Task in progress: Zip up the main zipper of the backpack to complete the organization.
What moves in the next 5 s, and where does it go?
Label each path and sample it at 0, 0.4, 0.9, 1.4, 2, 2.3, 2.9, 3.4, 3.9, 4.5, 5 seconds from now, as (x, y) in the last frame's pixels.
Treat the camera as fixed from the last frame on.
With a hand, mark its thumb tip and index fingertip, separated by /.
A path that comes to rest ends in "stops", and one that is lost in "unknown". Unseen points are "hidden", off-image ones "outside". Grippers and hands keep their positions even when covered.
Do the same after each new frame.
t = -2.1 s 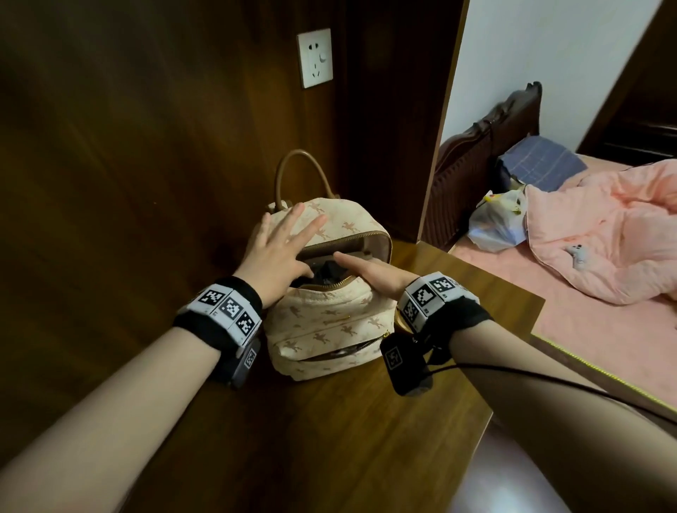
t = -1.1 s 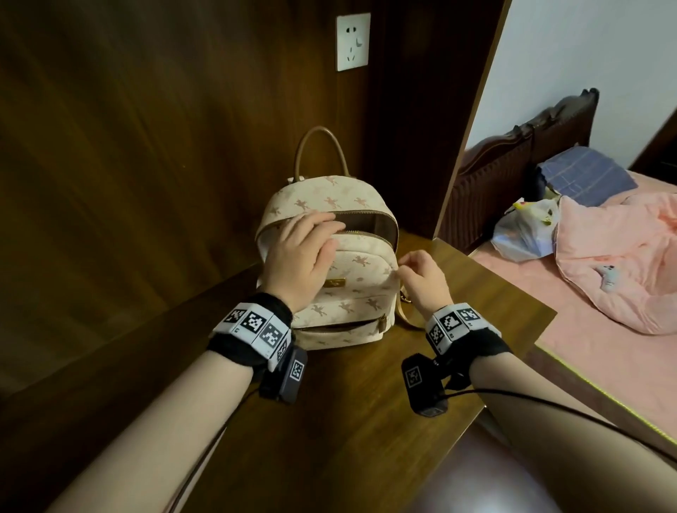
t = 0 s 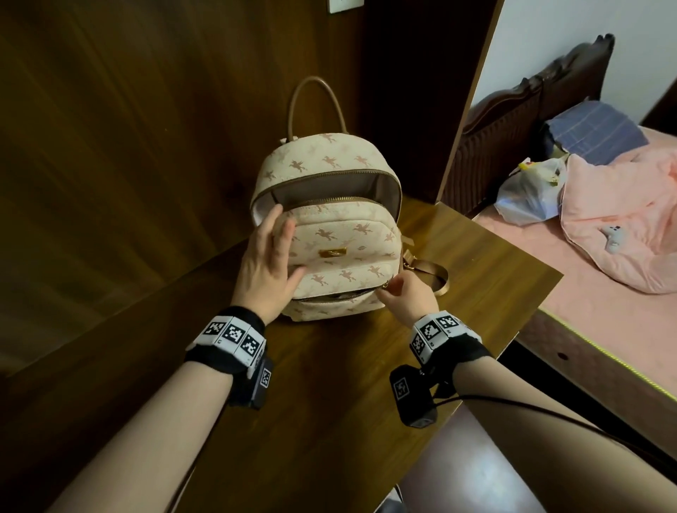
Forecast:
left hand: (305, 267)/(287, 210) (306, 275)/(284, 212) (276, 297)/(289, 227) (273, 297)/(292, 224) (271, 296)/(291, 226) (274, 297)/(290, 226) (300, 231)/(288, 222) (361, 178)/(361, 162) (354, 180)/(365, 159) (345, 168)/(356, 165) (311, 173)/(304, 148)
right hand: (376, 287)/(390, 284) (377, 294)/(380, 292) (380, 301)/(379, 297) (320, 311)/(322, 315) (292, 323)/(286, 312) (293, 325)/(286, 309) (383, 284)/(374, 283) (413, 232)/(406, 231) (397, 236)/(399, 248) (402, 197)/(406, 212) (393, 174)/(388, 193)

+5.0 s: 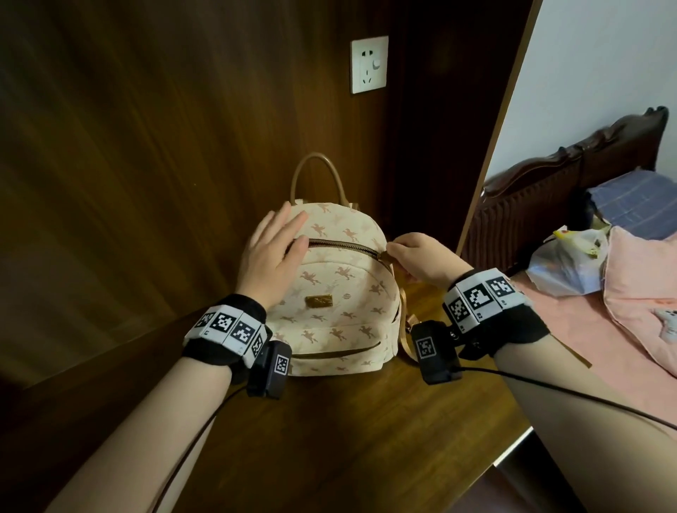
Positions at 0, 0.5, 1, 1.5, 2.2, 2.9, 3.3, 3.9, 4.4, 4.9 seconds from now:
cream patterned mini backpack: (328, 288) (318, 288) (316, 288) (307, 287) (290, 289) (299, 289) (292, 291) (313, 286) (314, 288) (317, 290)
left hand: (304, 236)/(305, 211) (301, 234)/(307, 209) (279, 240)/(291, 217) (217, 239)/(254, 237) (207, 279)/(242, 283) (249, 295)/(256, 303) (244, 253)/(249, 268) (308, 217)/(312, 244) (302, 229)/(293, 256) (294, 238)/(297, 231)
right hand: (386, 241)/(382, 259) (315, 223)/(324, 246) (316, 229)/(323, 248) (301, 243)/(310, 227) (314, 248)/(318, 228) (319, 249)/(323, 231) (316, 247)/(322, 229) (316, 243)/(326, 223) (313, 249)/(321, 230) (334, 242)/(336, 232)

